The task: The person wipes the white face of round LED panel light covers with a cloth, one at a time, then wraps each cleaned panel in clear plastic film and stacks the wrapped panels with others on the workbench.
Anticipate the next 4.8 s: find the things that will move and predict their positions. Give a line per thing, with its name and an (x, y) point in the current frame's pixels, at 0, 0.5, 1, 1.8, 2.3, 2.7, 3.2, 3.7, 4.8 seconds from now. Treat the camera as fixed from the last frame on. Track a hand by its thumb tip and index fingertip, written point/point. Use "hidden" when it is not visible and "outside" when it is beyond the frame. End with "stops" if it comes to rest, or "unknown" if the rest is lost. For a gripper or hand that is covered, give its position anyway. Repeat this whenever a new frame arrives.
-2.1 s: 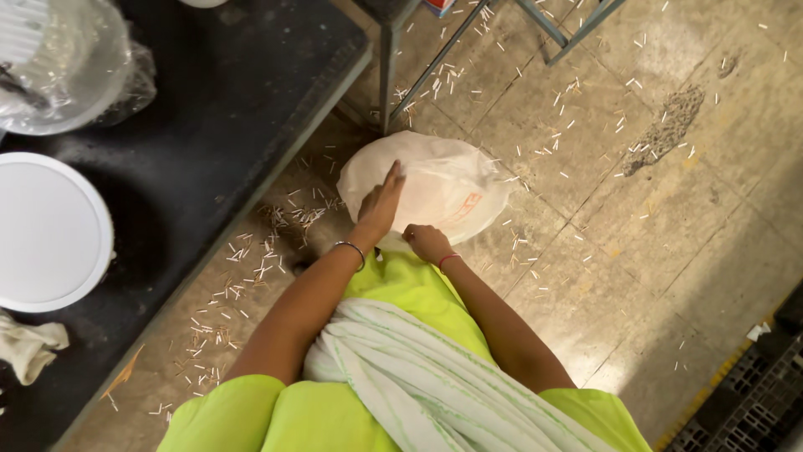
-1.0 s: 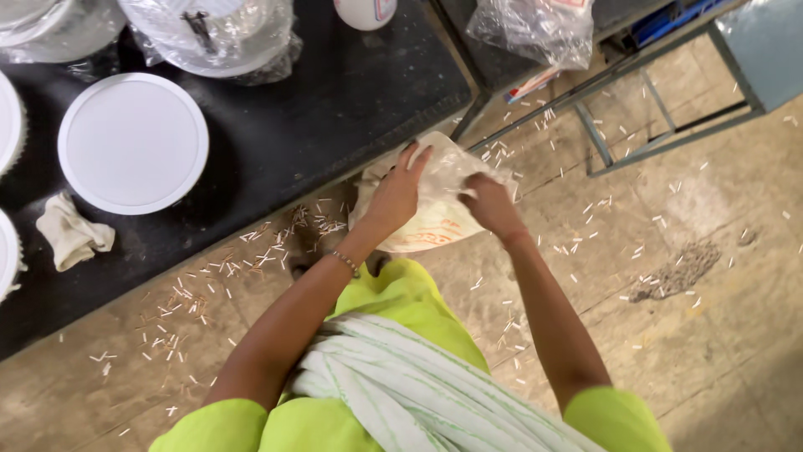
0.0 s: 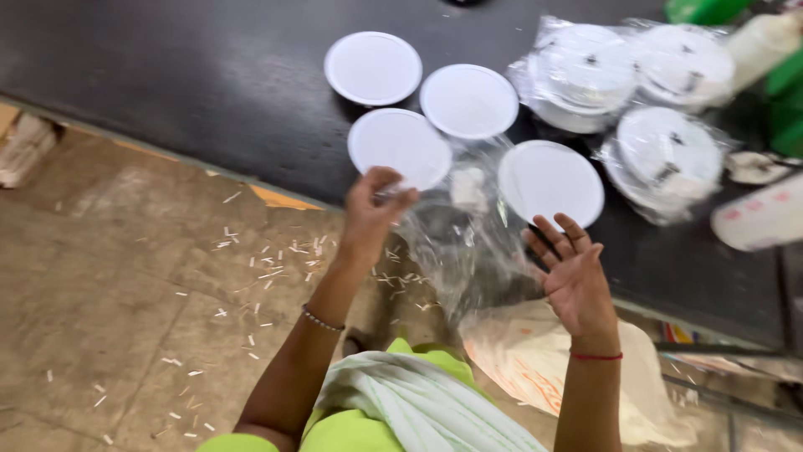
clear plastic bag: (462, 232) (286, 149) (251, 92) (277, 110) (220, 77) (220, 73) (215, 72) (207, 62) (227, 31)
round white LED panel: (373, 68) (373, 68) (373, 68) (373, 68) (373, 68) (373, 68) (373, 68) (373, 40) (296, 106)
left hand: (416, 196)/(404, 185) (215, 162)/(220, 163) (205, 121)/(205, 114) (220, 120)/(220, 89) (175, 67)/(167, 48) (249, 88)/(251, 59) (260, 136)/(256, 81) (263, 105)/(266, 84) (297, 99)/(302, 79)
right hand: (595, 248)/(557, 221) (390, 176)/(394, 172) (318, 121)/(308, 101) (254, 111)/(244, 80) (255, 143)/(266, 98) (226, 149)/(241, 106) (333, 130)/(337, 106) (380, 52)/(386, 60) (327, 126)/(325, 120)

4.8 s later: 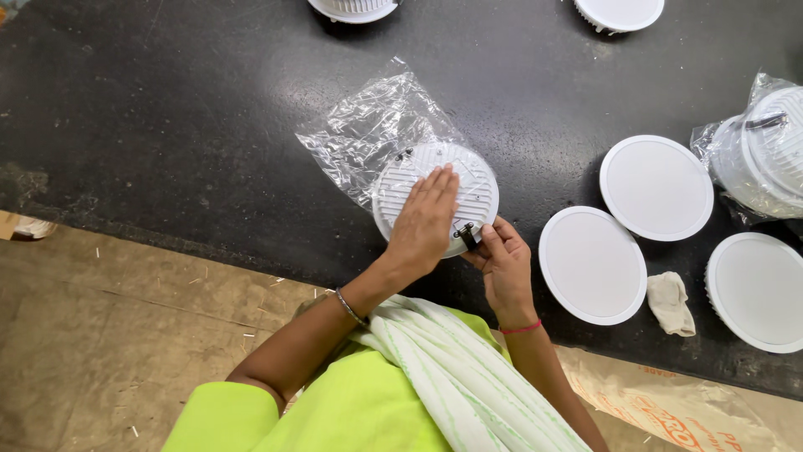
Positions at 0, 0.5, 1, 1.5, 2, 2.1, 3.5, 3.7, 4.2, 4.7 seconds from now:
clear plastic bag: (376, 138) (410, 166) (422, 179) (429, 164) (443, 212) (447, 223) (444, 244) (453, 248) (449, 253) (455, 262)
round white LED panel: (435, 198) (432, 198) (423, 169) (426, 166) (431, 245) (434, 255) (433, 261) (440, 264) (439, 265) (446, 265)
left hand: (455, 206)/(456, 176) (480, 225)/(487, 192) (418, 250)/(426, 183) (427, 192)/(447, 173) (417, 213)/(419, 183) (422, 223)/(425, 191) (429, 197)/(437, 183) (437, 210)/(445, 196) (461, 227)/(464, 218) (499, 226)/(501, 222)
right hand: (486, 228)/(475, 216) (482, 222)/(474, 212) (468, 196)/(464, 186) (475, 190)/(463, 178) (510, 186)/(492, 181) (484, 208)/(465, 208) (452, 210)/(450, 208) (460, 200)/(453, 211) (464, 204)/(448, 202) (471, 219)/(453, 209)

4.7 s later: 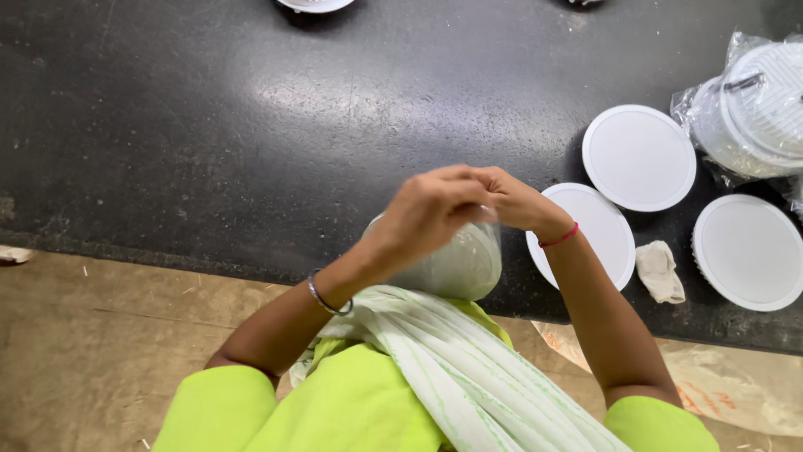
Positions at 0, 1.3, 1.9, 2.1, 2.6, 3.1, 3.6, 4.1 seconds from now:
clear plastic bag: (445, 251) (417, 241) (531, 239) (654, 270) outside outside outside outside
round white LED panel: (437, 255) (415, 248) (533, 243) (658, 268) outside outside outside outside
left hand: (487, 211)/(489, 205) (423, 197)/(422, 193) (408, 159)/(413, 142) (453, 179)/(456, 162) (565, 235)/(565, 222) (589, 221)/(590, 212) (525, 194)/(521, 181) (480, 200)/(474, 182)
right hand: (458, 206)/(440, 197) (430, 228)/(431, 201) (592, 251)/(594, 230) (709, 312)/(709, 293) outside outside (792, 331)/(774, 323) (751, 316)/(753, 312)

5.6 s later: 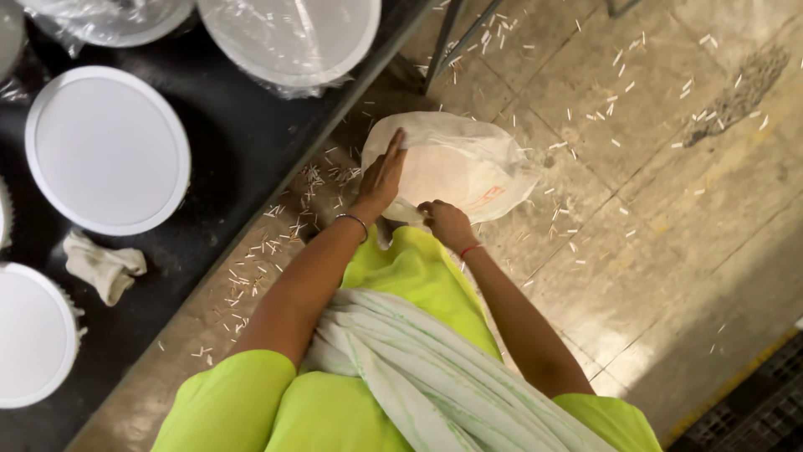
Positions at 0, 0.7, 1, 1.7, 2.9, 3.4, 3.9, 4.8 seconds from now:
white woven sack with orange print: (445, 166) (463, 182) (426, 129) (418, 118) stops
clear plastic bag: hidden hidden hidden (407, 113) outside outside outside outside
left hand: (399, 164)/(415, 135) (431, 189)/(454, 158) (399, 124)/(414, 65) (359, 195)/(346, 148) outside outside outside outside
right hand: (421, 215)/(413, 206) (427, 149)/(428, 143) (419, 101)/(426, 92) (456, 27)/(449, 15) outside outside outside (128, 322)/(57, 315)

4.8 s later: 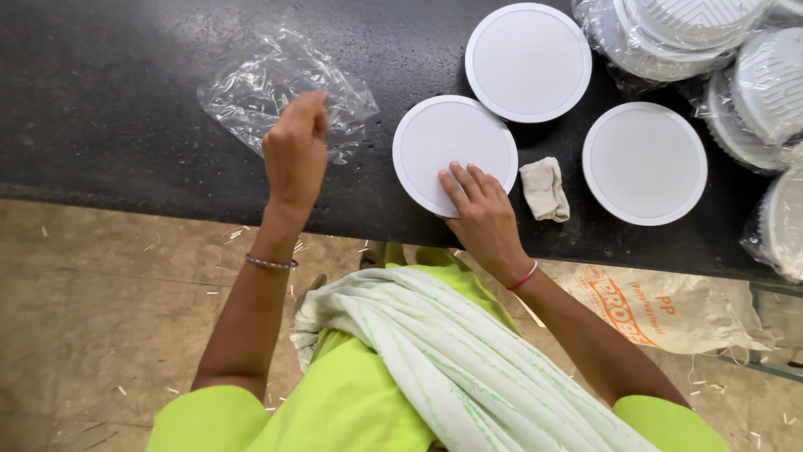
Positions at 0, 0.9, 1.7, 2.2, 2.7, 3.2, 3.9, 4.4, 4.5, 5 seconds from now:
clear plastic bag: (286, 98) (304, 121) (337, 134) (328, 133) (357, 125) (370, 125) (392, 92) (427, 158) stops
round white LED panel: (454, 154) (436, 163) (421, 191) (394, 179) (376, 145) (361, 117) (378, 130) (415, 196) stops
left hand: (316, 117)/(324, 102) (362, 166)/(398, 100) (411, 212)/(464, 156) (381, 197)/(423, 145) (424, 193)/(467, 141) (341, 188)/(362, 130) (381, 122)/(366, 66) (405, 175)/(402, 131) (408, 175)/(406, 131) (396, 143)/(404, 143)
right hand: (444, 217)/(443, 172) (505, 137)/(480, 138) (477, 150)/(455, 155) (454, 178)/(438, 168) (446, 159)/(431, 152) (420, 136)/(415, 121) (420, 137)/(413, 100) (531, 81)/(514, 71) (505, 102)/(495, 74) (510, 98)/(496, 81)

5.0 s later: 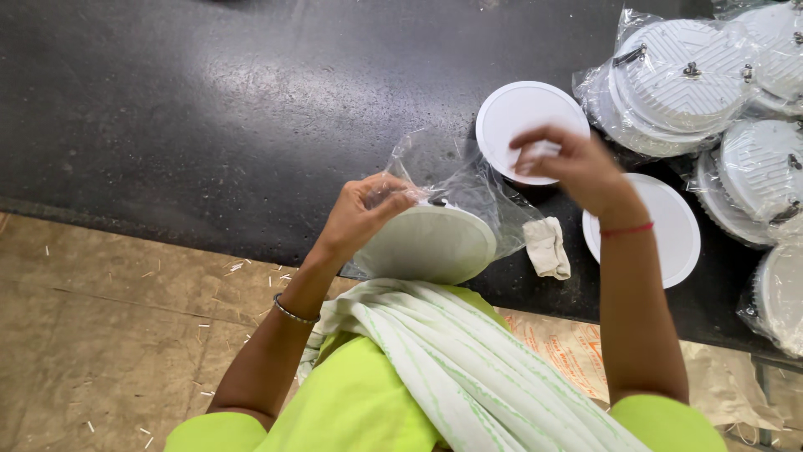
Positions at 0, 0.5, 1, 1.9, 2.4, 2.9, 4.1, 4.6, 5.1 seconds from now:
clear plastic bag: (439, 213) (439, 218) (451, 221) (461, 232) (460, 239) (437, 238) (430, 239) (488, 243) outside
round white LED panel: (427, 245) (430, 246) (438, 242) (452, 245) (450, 250) (434, 245) (429, 244) (490, 246) outside
left hand: (410, 197)/(417, 197) (421, 186)/(428, 178) (434, 190)/(429, 166) (469, 242)/(447, 197) (472, 208)/(473, 200) (424, 196)/(436, 192) (380, 163)/(401, 145) (364, 207)/(370, 187) (496, 251)/(506, 239)
right hand: (517, 165)/(504, 149) (457, 210)/(447, 201) (447, 208)/(445, 191) (459, 209)/(451, 189) (466, 212)/(452, 197) (473, 211)/(451, 197) (447, 229)/(463, 203) (563, 271)/(560, 253) outside

